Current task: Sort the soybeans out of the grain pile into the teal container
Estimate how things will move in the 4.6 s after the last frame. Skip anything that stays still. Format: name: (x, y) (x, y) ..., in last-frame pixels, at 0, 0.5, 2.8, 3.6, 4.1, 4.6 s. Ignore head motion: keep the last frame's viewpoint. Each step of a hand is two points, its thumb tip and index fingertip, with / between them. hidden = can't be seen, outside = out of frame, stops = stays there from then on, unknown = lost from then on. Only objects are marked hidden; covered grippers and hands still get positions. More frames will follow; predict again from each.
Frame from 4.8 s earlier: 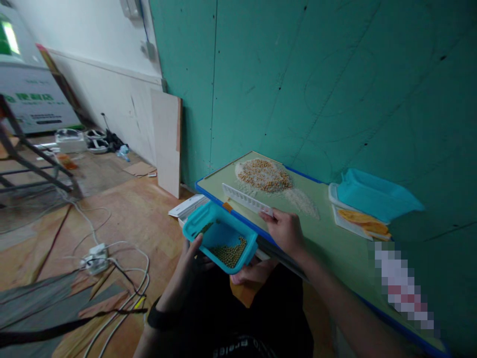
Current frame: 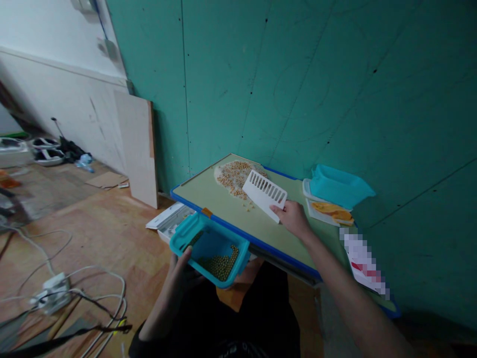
teal container with soybeans: (215, 252) (210, 248) (229, 259) (236, 267) (227, 259) (217, 252)
white slotted plastic scraper: (265, 194) (249, 185) (277, 226) (308, 264) (282, 231) (265, 231)
right hand: (271, 207)/(270, 210) (258, 196)/(258, 196) (294, 240)/(287, 240) (327, 285)/(314, 275) (298, 248)/(291, 250) (283, 243)/(275, 242)

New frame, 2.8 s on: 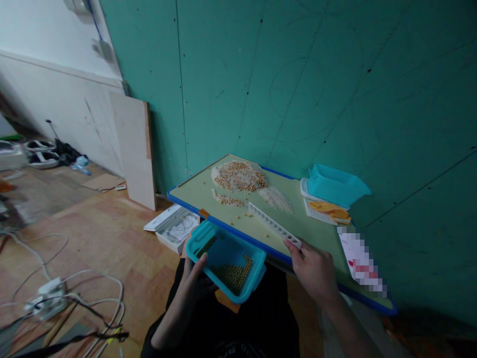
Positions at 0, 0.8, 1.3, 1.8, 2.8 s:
teal container with soybeans: (227, 261) (234, 268) (225, 260) (214, 254) hidden
white slotted plastic scraper: (274, 226) (305, 264) (279, 231) (262, 231) (265, 210)
left hand: (209, 251)/(191, 240) (213, 245)/(210, 237) (203, 250)/(195, 245) (193, 246)/(189, 244) unknown
right hand: (291, 240)/(284, 240) (324, 284)/(312, 274) (294, 248)/(288, 250) (280, 243)/(272, 242) (278, 222)/(275, 224)

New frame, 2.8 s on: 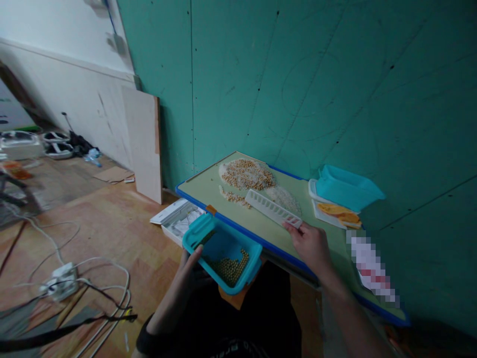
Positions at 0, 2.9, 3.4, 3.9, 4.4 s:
white slotted plastic scraper: (273, 210) (261, 211) (257, 207) (255, 206) (248, 206)
right hand: (286, 222)/(282, 224) (274, 224)/(269, 224) (271, 220)/(267, 221) (267, 217)/(263, 218) (261, 218)/(257, 218)

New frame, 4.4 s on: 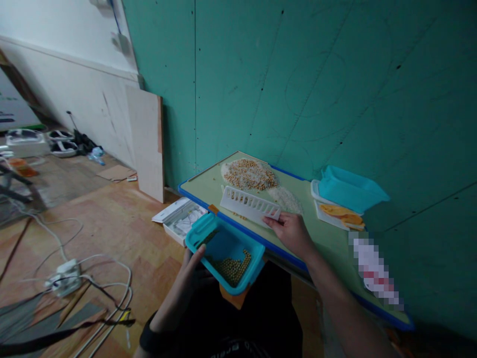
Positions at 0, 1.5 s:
white slotted plastic scraper: (250, 206) (240, 225)
right hand: (264, 219)/(260, 218) (263, 236)/(254, 234)

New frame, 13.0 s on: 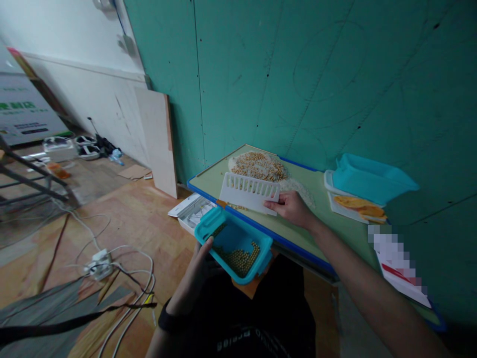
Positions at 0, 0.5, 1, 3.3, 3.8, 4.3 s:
white slotted plastic scraper: (250, 193) (250, 197) (254, 203) (270, 177) (265, 183) (262, 185)
right hand: (262, 204)/(259, 203) (263, 211)/(260, 209) (269, 215)/(265, 217) (279, 185)/(284, 186) (275, 190)/(278, 188) (272, 193)/(275, 190)

